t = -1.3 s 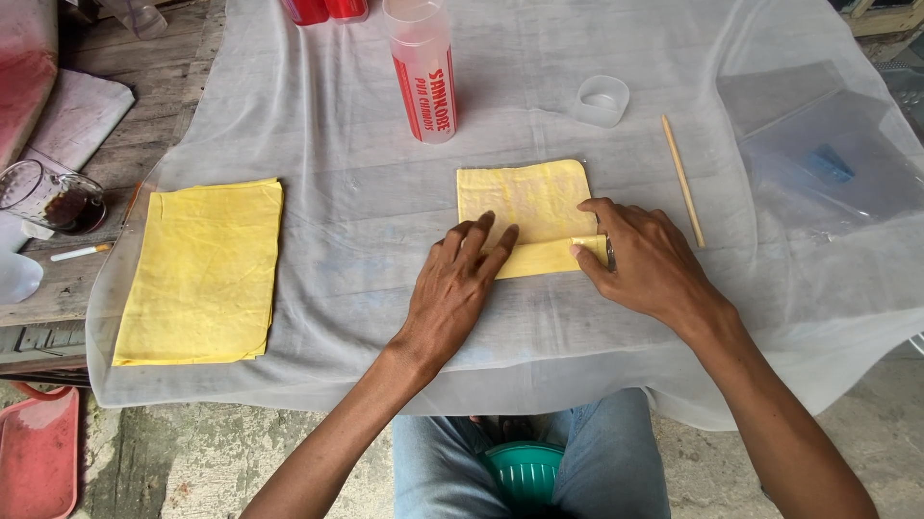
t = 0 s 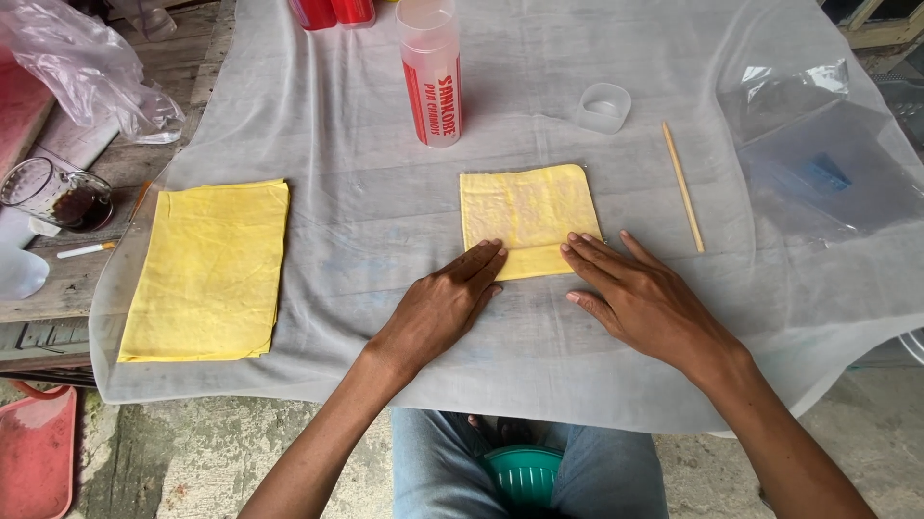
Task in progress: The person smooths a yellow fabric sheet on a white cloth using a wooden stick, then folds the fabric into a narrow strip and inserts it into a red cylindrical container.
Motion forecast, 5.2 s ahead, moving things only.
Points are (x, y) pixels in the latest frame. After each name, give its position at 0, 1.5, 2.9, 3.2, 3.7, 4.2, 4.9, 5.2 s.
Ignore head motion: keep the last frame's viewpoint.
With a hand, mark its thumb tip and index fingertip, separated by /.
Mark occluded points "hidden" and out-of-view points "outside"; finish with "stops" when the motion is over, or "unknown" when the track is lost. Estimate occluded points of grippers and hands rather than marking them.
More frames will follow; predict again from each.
left hand: (493, 289)/(506, 258) (482, 272)/(494, 248) (524, 312)/(533, 255) (524, 312)/(533, 255) (514, 294)/(529, 245) (487, 281)/(499, 262) (486, 249)/(484, 245) (486, 229)/(483, 236)
right hand: (574, 296)/(558, 253) (572, 250)/(562, 237) (582, 302)/(565, 245) (558, 305)/(548, 234) (582, 287)/(569, 233) (575, 276)/(572, 243) (577, 256)/(576, 246) (574, 234)/(575, 232)

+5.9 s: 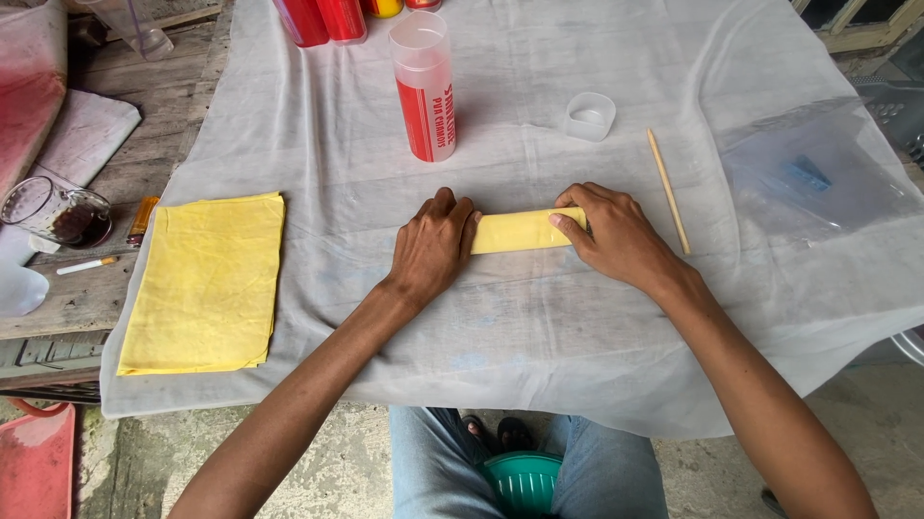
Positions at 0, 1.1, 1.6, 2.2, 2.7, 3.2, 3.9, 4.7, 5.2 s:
small yellow chamois cloth: (523, 231) (516, 227) (511, 229) (510, 222) (514, 217) (523, 220) (584, 69) (487, 120) (475, 127)
clear tube container with red label: (424, 91) (424, 91) (424, 91) (424, 91) (424, 91) (424, 91) (452, 129) (458, 146) (469, 143)
left hand: (474, 215)/(464, 226) (514, 278)/(513, 224) (502, 268)/(505, 215) (485, 249)/(491, 204) (464, 241)/(485, 209) (444, 146)/(380, 85) (464, 163)/(434, 113) (474, 174)/(450, 117) (484, 179)/(456, 117)
right hand: (560, 218)/(558, 215) (514, 262)/(504, 209) (528, 271)/(514, 215) (543, 245)/(527, 205) (546, 224)/(528, 199) (569, 232)/(548, 220) (637, 105)/(626, 80) (563, 111)/(469, 69) (502, 128)/(468, 30)

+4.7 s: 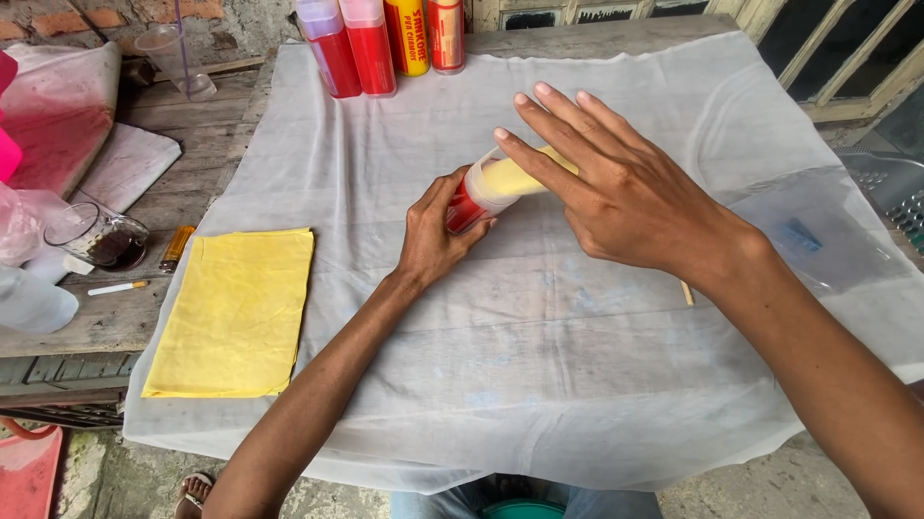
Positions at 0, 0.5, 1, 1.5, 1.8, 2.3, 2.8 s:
small yellow chamois cloth: (517, 176) (498, 178) (490, 166) (490, 168) (482, 178) (502, 185) (522, 181)
clear tube container with red label: (481, 193) (492, 191) (489, 182) (489, 186) (484, 197) (501, 195) (519, 198)
translucent plastic lid: (597, 172) (597, 172) (597, 172) (622, 140) (639, 119) (555, 136) (525, 149)
left hand: (493, 219)/(475, 168) (504, 224)/(481, 168) (499, 221)/(474, 166) (486, 225)/(472, 152) (509, 236)/(483, 183) (535, 225)/(470, 178) (533, 224)/(489, 180)
right hand: (583, 171)/(505, 134) (526, 182)/(504, 102) (584, 193)/(583, 138) (621, 143)/(623, 110) (649, 114)/(653, 67) (555, 132)/(562, 90) (520, 181)/(516, 127)

